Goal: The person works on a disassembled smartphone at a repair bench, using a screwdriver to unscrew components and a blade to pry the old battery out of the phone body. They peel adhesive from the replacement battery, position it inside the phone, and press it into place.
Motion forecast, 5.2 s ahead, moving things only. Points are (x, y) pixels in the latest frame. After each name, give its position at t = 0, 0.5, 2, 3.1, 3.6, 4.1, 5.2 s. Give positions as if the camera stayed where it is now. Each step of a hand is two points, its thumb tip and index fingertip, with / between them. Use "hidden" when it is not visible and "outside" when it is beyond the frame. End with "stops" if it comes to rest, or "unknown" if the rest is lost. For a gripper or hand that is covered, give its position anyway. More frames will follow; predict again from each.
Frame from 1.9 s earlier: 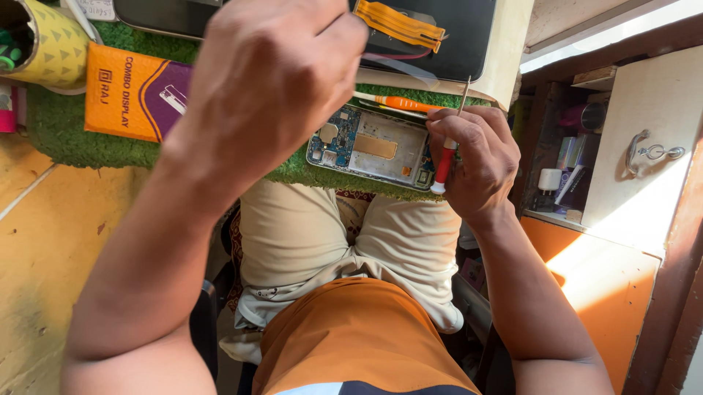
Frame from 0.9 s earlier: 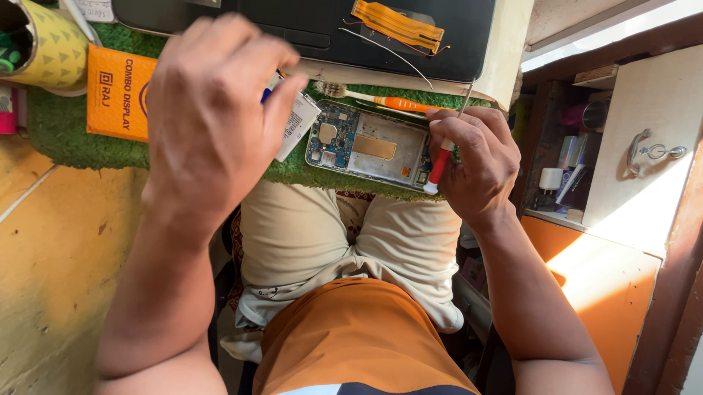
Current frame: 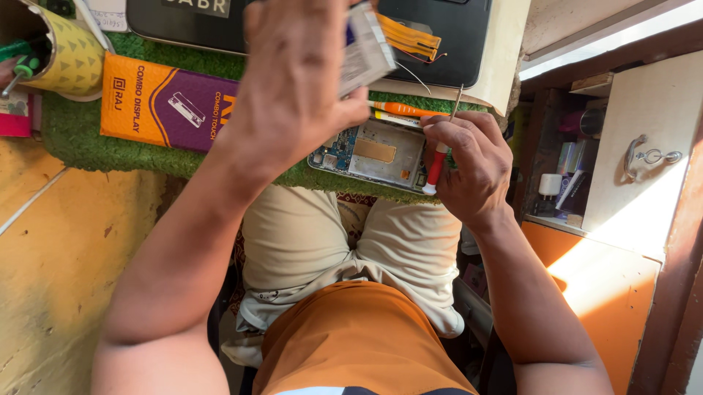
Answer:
opened smartphone body: (371, 151) (371, 151) (306, 176) (329, 168) (337, 171) (337, 171) (349, 184)
white phone battery: (362, 49) (409, 40) (384, 41) stops
red screwdriver: (438, 160) (439, 162) (453, 166) (409, 89) stops
flat blade with yellow and white label: (395, 118) (395, 118) (395, 118) (413, 141) (373, 168) (424, 145) (425, 175)
blue phone motherboard: (338, 147) (338, 147) (282, 157) (327, 123) (335, 128) (335, 129) (351, 141)
left hand: (362, 90)/outside (369, 55)/outside (286, 215)/(286, 95) (285, 121)/(325, 92) (298, 129)/(333, 100) (300, 130)/(335, 101) (322, 142)/(353, 118)
right hand: (433, 143)/(432, 127) (441, 143)/(435, 129) (438, 138)/(438, 125) (427, 149)/(439, 133) (388, 182)/(374, 144) (423, 162)/(427, 144) (404, 174)/(412, 166)

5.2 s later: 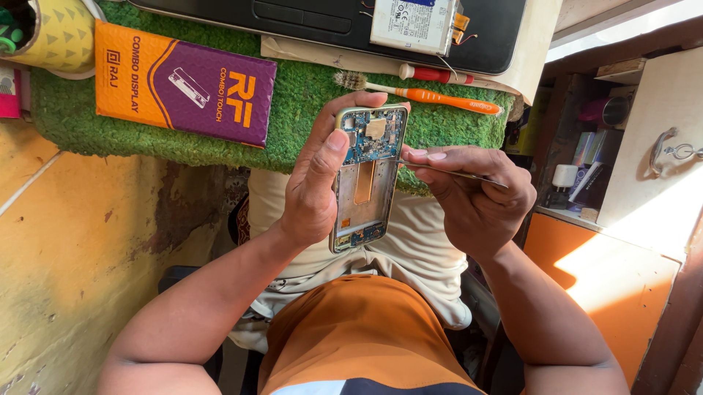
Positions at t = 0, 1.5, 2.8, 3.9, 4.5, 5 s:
flat blade with yellow and white label: (453, 173) (453, 182) (475, 149) (466, 179) (503, 205) (462, 189)
blue phone motherboard: (371, 134) (377, 136) (381, 141) (391, 153) (440, 134) (426, 138)
left hand: (340, 135)/(374, 107) (343, 133)/(378, 104) (371, 164)/(385, 108) (374, 174)/(387, 116) (345, 144)/(365, 93) (352, 132)/(358, 103)
right hand: (426, 170)/(437, 162) (416, 171)/(412, 163) (446, 139)/(442, 112) (410, 160)/(440, 144) (466, 146)/(475, 153) (455, 164)/(439, 147)

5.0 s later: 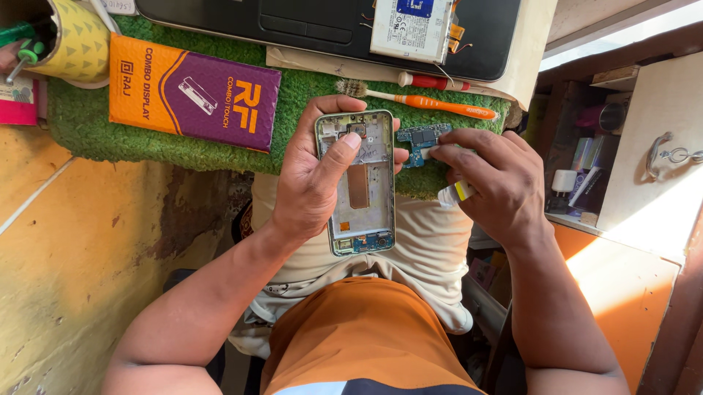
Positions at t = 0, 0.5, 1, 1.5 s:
opened smartphone body: (358, 182) (384, 213) (388, 224) (386, 224)
flat blade with yellow and white label: (459, 192) (470, 218) (452, 214) (452, 225)
left hand: (353, 136)/(359, 109) (393, 186)/(397, 147) (397, 200)/(406, 155) (394, 189)/(408, 158)
right hand: (453, 168)/(437, 151) (414, 181)/(424, 163) (405, 183)/(407, 168) (405, 188)/(409, 174)

